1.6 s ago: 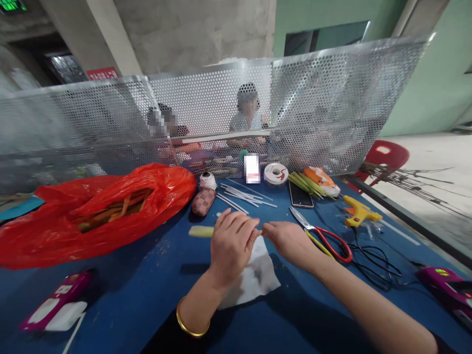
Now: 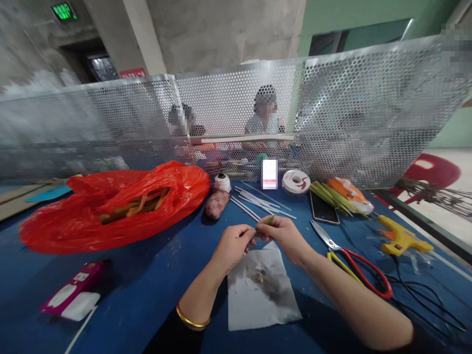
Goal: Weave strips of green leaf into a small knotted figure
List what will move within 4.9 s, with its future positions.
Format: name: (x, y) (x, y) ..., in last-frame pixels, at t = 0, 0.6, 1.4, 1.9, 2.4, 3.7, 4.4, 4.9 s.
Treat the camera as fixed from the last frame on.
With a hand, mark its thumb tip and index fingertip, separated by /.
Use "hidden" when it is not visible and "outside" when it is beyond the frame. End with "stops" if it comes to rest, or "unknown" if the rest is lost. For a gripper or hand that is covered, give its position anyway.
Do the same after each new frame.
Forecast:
bunch of green leaf strips: (258, 228) (238, 220) (210, 249) (264, 231) (229, 269) (233, 263) (229, 267) (227, 260)
spool of white string: (222, 183) (222, 183) (240, 177) (294, 243) (266, 227) (268, 224) (260, 220) (256, 216)
left hand: (258, 229)/(259, 241) (237, 220)/(241, 228) (218, 206)/(219, 216) (290, 250)/(277, 229) (259, 223)/(252, 233) (268, 229)/(262, 224) (259, 220)/(256, 228) (263, 228)/(253, 213)
right hand: (254, 225)/(257, 229) (240, 210)/(237, 206) (242, 173)/(246, 169) (300, 230)/(294, 229) (287, 239)/(275, 229) (280, 237)/(287, 209) (283, 239)/(288, 248) (297, 236)/(300, 244)

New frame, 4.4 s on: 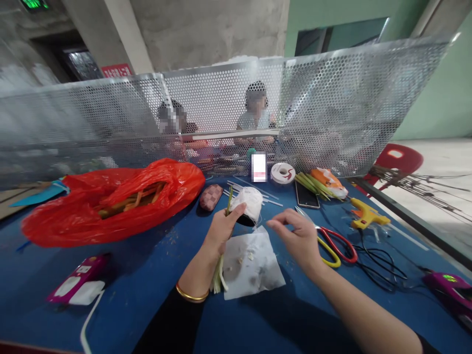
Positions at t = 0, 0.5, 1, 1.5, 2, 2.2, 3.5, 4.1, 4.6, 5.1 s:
bunch of green leaf strips: (222, 246) (220, 242) (223, 243) (228, 241) (226, 238) (226, 237) (235, 213) (236, 213) (236, 213) (231, 210)
spool of white string: (247, 206) (244, 203) (243, 201) (255, 204) (249, 202) (251, 203) (261, 213) (269, 212) (261, 213) (260, 211)
left hand: (246, 205)/(244, 213) (250, 212)/(242, 202) (241, 202)/(233, 211) (252, 209)/(241, 215) (249, 209)/(241, 206) (252, 211)/(245, 204) (261, 226)/(249, 204) (266, 234)/(252, 197) (263, 228)/(250, 198) (259, 224)/(246, 196)
right hand: (266, 219)/(271, 227) (276, 214)/(279, 221) (274, 216)/(275, 224) (261, 220)/(264, 228) (299, 201)/(297, 213) (310, 196)/(303, 201) (288, 205)/(290, 191) (265, 227)/(278, 206) (267, 231)/(274, 202) (299, 204)/(298, 203)

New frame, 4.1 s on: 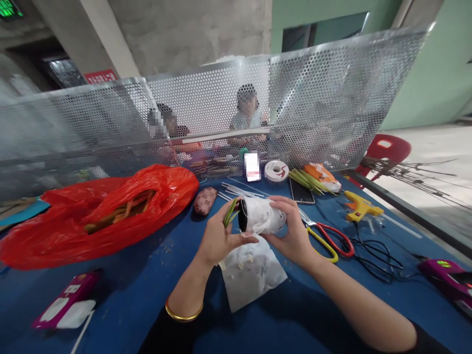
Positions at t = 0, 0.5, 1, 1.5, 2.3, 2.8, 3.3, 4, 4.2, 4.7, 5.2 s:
bunch of green leaf strips: (228, 217) (229, 217) (223, 215) (217, 212) (232, 218) (240, 225) (227, 222) (211, 226) (209, 228) (208, 232) (211, 240)
spool of white string: (260, 215) (253, 217) (251, 214) (248, 211) (254, 215) (256, 214) (251, 209) (223, 192) (219, 193) (212, 191) (214, 194)
left hand: (260, 238)/(244, 199) (257, 231)/(242, 201) (253, 228)/(238, 199) (245, 224)/(232, 196) (255, 231)/(243, 198) (256, 229)/(247, 199) (245, 226)/(236, 198) (224, 207)/(214, 194) (213, 205)/(210, 202) (200, 197)/(208, 205) (202, 196)/(215, 203)
right hand: (259, 229)/(270, 207) (261, 234)/(265, 204) (291, 203)/(290, 203) (286, 202)/(277, 204) (277, 215)/(279, 209) (280, 209)/(282, 219) (307, 195)/(294, 197) (301, 199)/(291, 188) (311, 192)/(300, 182) (291, 219)/(282, 218) (287, 208)/(275, 203)

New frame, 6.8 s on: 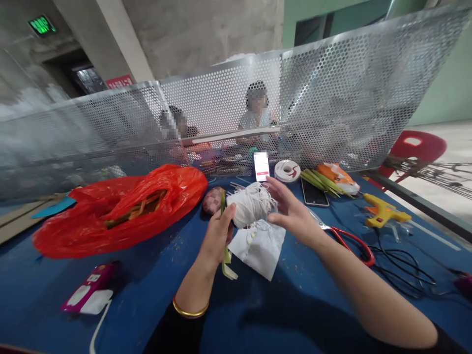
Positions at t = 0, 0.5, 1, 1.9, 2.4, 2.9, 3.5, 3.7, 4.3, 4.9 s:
bunch of green leaf strips: (225, 241) (227, 225) (223, 223) (219, 225) (222, 223) (224, 215) (223, 213) (226, 215) (215, 217) (204, 220)
spool of white string: (251, 205) (260, 208) (252, 205) (246, 203) (251, 208) (252, 210) (248, 207) (251, 208) (238, 201) (226, 195)
left hand: (236, 204)/(240, 214) (258, 225)/(244, 195) (252, 219)/(235, 196) (244, 214)/(230, 193) (252, 221)/(236, 194) (253, 227)/(240, 194) (247, 224)/(236, 191) (247, 226)/(238, 193) unknown
right hand: (262, 212)/(266, 181) (263, 198)/(261, 201) (270, 205)/(269, 209) (285, 193)/(278, 194) (274, 199)/(280, 206) (280, 214)/(282, 221) (292, 199)/(287, 202) (291, 198)/(280, 181) (274, 201)/(275, 214) (306, 181)/(311, 199)

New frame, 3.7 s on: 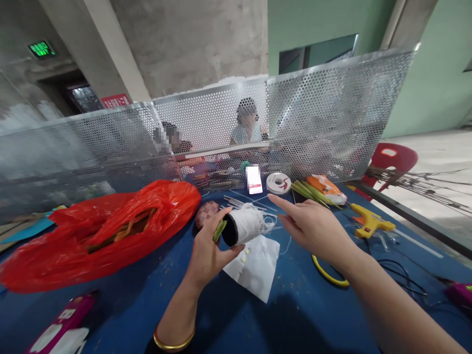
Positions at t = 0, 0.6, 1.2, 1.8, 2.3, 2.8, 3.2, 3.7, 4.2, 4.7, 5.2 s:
bunch of green leaf strips: (218, 233) (207, 236) (196, 240) (198, 249) (200, 257) (192, 257) (191, 269) (196, 284) (168, 325) outside outside
spool of white string: (244, 224) (231, 217) (220, 211) (221, 212) (223, 212) (219, 219) (221, 235) (218, 244) stops
scissors with red and yellow handles: (327, 259) (327, 259) (327, 259) (327, 259) (327, 259) (327, 259) (327, 259) (327, 259) (327, 259) (327, 252) outside
right hand: (282, 214)/(271, 197) (267, 216)/(268, 230) (294, 197)/(300, 214) (256, 230)/(256, 223) (249, 231)/(249, 224) (283, 220)/(281, 228) (289, 226)/(279, 219) (250, 332)/(225, 294) (309, 272)/(305, 264) (324, 250)/(325, 235) (228, 311)/(228, 326)

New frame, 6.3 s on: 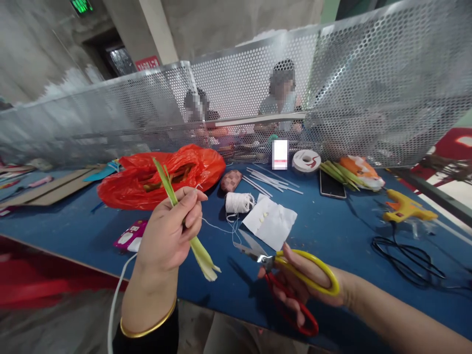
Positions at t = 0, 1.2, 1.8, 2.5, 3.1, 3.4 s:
bunch of green leaf strips: (186, 222) (212, 225) (267, 228) (266, 223) (268, 220) (270, 221)
scissors with red and yellow handles: (284, 273) (317, 232) (317, 218) (316, 204) stops
left hand: (200, 193)/(204, 200) (232, 196)/(234, 206) (305, 209)/(298, 220) (290, 216)/(286, 218) (291, 210)/(295, 218) (295, 213)/(297, 220)
right hand: (278, 241)/(258, 273) (303, 226)/(304, 222) (303, 207)/(291, 195) (304, 210)/(298, 210) (308, 216)/(306, 213) (303, 214)/(300, 210)

